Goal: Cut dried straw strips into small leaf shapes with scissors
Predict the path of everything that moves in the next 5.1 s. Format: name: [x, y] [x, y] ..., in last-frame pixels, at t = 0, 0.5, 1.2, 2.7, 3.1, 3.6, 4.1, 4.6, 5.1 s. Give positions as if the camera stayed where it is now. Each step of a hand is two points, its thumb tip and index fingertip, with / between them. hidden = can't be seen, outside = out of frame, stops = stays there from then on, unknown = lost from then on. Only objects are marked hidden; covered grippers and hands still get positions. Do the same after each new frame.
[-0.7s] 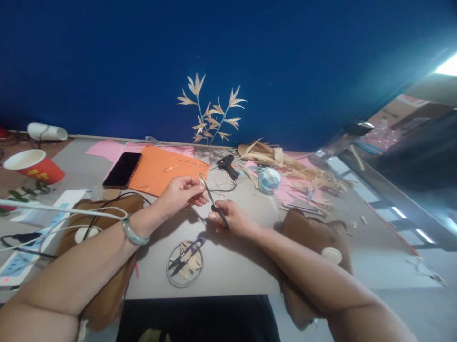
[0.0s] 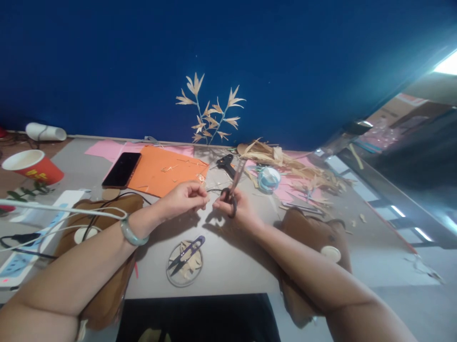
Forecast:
black-handled scissors: [233, 187] [233, 190] [215, 203] [214, 201] [213, 201] [212, 201] [232, 187] [234, 190] [234, 190]
small dried straw piece: [206, 197] [208, 201] [196, 177] [200, 180] [203, 186] [203, 186] [205, 189] [207, 201] [209, 201]
left hand: [210, 200]/[206, 201] [212, 202]/[209, 192] [203, 182]/[197, 185] [203, 181]/[203, 189] [207, 189]/[206, 197] [208, 189]/[205, 198] [206, 196]/[203, 194] [210, 204]/[207, 206] [211, 197]/[207, 197]
right hand: [212, 204]/[223, 200] [212, 205]/[222, 200] [205, 215]/[217, 212] [207, 214]/[215, 216] [207, 214]/[215, 218] [205, 214]/[218, 218] [212, 205]/[222, 201] stops

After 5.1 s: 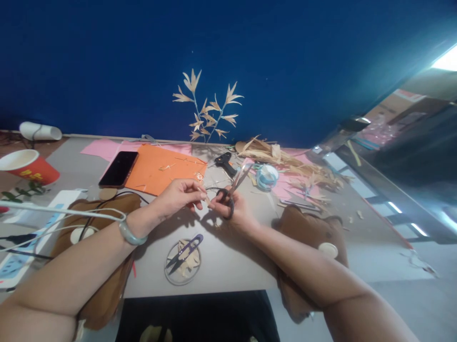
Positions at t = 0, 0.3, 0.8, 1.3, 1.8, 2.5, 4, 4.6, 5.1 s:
black-handled scissors: [232, 188] [232, 189] [211, 202] [210, 203] [210, 203] [209, 201] [203, 221] [206, 237] [200, 238]
small dried straw piece: [207, 199] [204, 196] [194, 176] [194, 176] [193, 176] [193, 175] hidden hidden hidden
left hand: [209, 195]/[205, 195] [211, 199]/[205, 193] [201, 179]/[193, 180] [201, 181]/[193, 182] [201, 180]/[193, 182] [200, 179]/[193, 182] [175, 246]/[167, 247] [187, 244]/[178, 243] [182, 234]/[180, 238]
right hand: [208, 203]/[219, 200] [209, 203]/[219, 201] [203, 212]/[213, 212] [201, 214]/[213, 218] [200, 216]/[214, 218] [201, 213]/[216, 216] [200, 238]/[206, 228] [198, 245]/[206, 233] [198, 247]/[206, 232]

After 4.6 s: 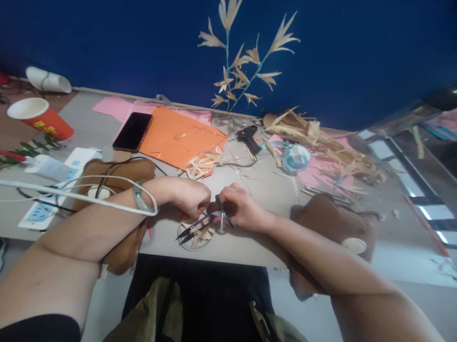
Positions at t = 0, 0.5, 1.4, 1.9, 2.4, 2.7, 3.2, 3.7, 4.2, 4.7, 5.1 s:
black-handled scissors: [223, 213] [216, 213] [246, 169] [249, 165] [249, 165] [251, 164] [265, 163] [272, 168] [268, 166] [236, 176] [234, 176]
small dried straw piece: hidden hidden hidden hidden hidden hidden [228, 166] [235, 176] [233, 183] [226, 151] [225, 149]
left hand: [202, 217]/[193, 215] [198, 207]/[196, 210] [214, 163]/[218, 158] [210, 158]/[216, 161] [206, 149]/[209, 147] [206, 153]/[208, 155] [230, 168]/[225, 166] [238, 180]/[232, 182] [238, 186]/[232, 185] [230, 156]/[223, 163] [230, 157]/[224, 164]
right hand: [213, 220]/[223, 209] [213, 221]/[222, 208] [227, 181]/[237, 180] [230, 178]/[240, 178] [231, 176]/[240, 177] [231, 176]/[240, 176] [235, 173]/[243, 168] [243, 172]/[255, 170] [238, 174]/[249, 172] [225, 191]/[237, 190] [224, 191]/[236, 193]

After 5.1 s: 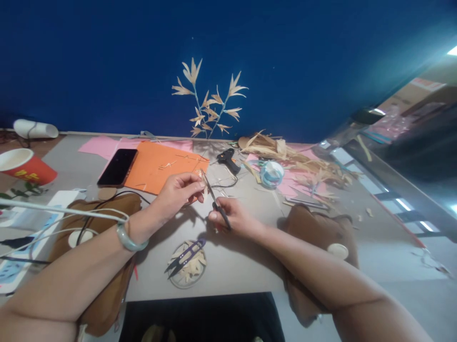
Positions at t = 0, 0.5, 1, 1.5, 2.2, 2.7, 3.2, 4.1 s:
black-handled scissors: [215, 199] [214, 200] [214, 200] [214, 199] [215, 200] [212, 203] [236, 190] [237, 190]
small dried straw piece: [201, 178] [202, 179] [203, 180] [202, 179] [201, 183] [197, 177] [210, 194] [209, 196]
left hand: [207, 184]/[203, 191] [207, 183]/[203, 189] [205, 182]/[200, 188] [206, 185]/[201, 192] [204, 180]/[197, 180] [203, 177]/[193, 177] [211, 197]/[207, 196] [216, 204]/[211, 190]
right hand: [206, 216]/[219, 216] [206, 212]/[219, 216] [206, 217]/[218, 214] [205, 216]/[219, 217] [207, 214]/[216, 214] [203, 219]/[214, 216] [212, 206]/[223, 198] [216, 201]/[225, 197]

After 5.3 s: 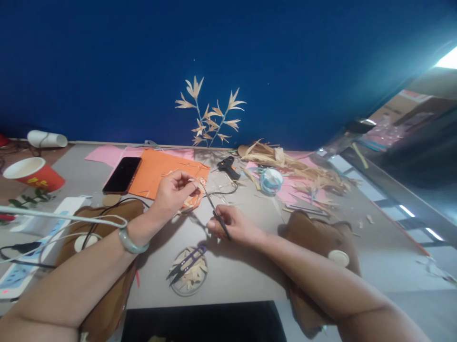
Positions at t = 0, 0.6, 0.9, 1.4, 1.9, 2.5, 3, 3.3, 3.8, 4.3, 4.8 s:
black-handled scissors: [214, 210] [215, 209] [215, 208] [216, 206] [215, 207] [216, 208] [239, 184] [249, 178] [248, 180] [246, 181] [208, 227]
small dried straw piece: [196, 182] [199, 184] [199, 184] [197, 179] [203, 189] [203, 191] [206, 198] [204, 202] [200, 236] hidden hidden
left hand: [202, 183]/[194, 182] [202, 186]/[198, 184] [203, 186]/[197, 185] [204, 182]/[197, 184] [207, 191]/[205, 201] [207, 193]/[203, 202] [207, 200]/[204, 201] [207, 201]/[202, 201] [194, 238]/[196, 239] [185, 247]/[183, 252] [184, 251]/[176, 255]
right hand: [206, 225]/[220, 223] [207, 222]/[221, 224] [206, 223]/[222, 222] [208, 217]/[224, 220] [209, 226]/[223, 220] [207, 226]/[224, 220] [237, 192]/[243, 191] [256, 188]/[255, 183] [253, 188]/[255, 182] [242, 189]/[245, 186] [207, 241]/[212, 235]

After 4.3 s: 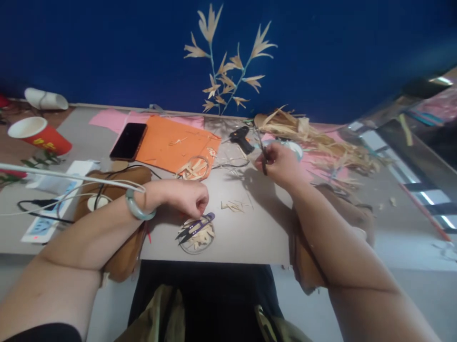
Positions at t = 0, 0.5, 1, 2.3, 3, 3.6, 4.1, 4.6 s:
black-handled scissors: [263, 152] [218, 197] [216, 200] [218, 198] [256, 170] [241, 167] [230, 178] [230, 178]
small dried straw piece: hidden hidden hidden hidden [229, 182] [217, 157] [215, 150] [214, 152]
left hand: [194, 215]/[193, 219] [193, 218]/[186, 221] [189, 218]/[185, 217] [199, 210]/[195, 214] [230, 188]/[227, 186] [220, 159]/[214, 161] [217, 150]/[212, 156] [218, 153]/[213, 160]
right hand: [258, 162]/[261, 158] [217, 211]/[222, 206] [212, 215]/[223, 208] [213, 214]/[221, 207] [228, 180]/[238, 178] [228, 177]/[234, 179] [221, 191]/[230, 193] [222, 191]/[234, 194]

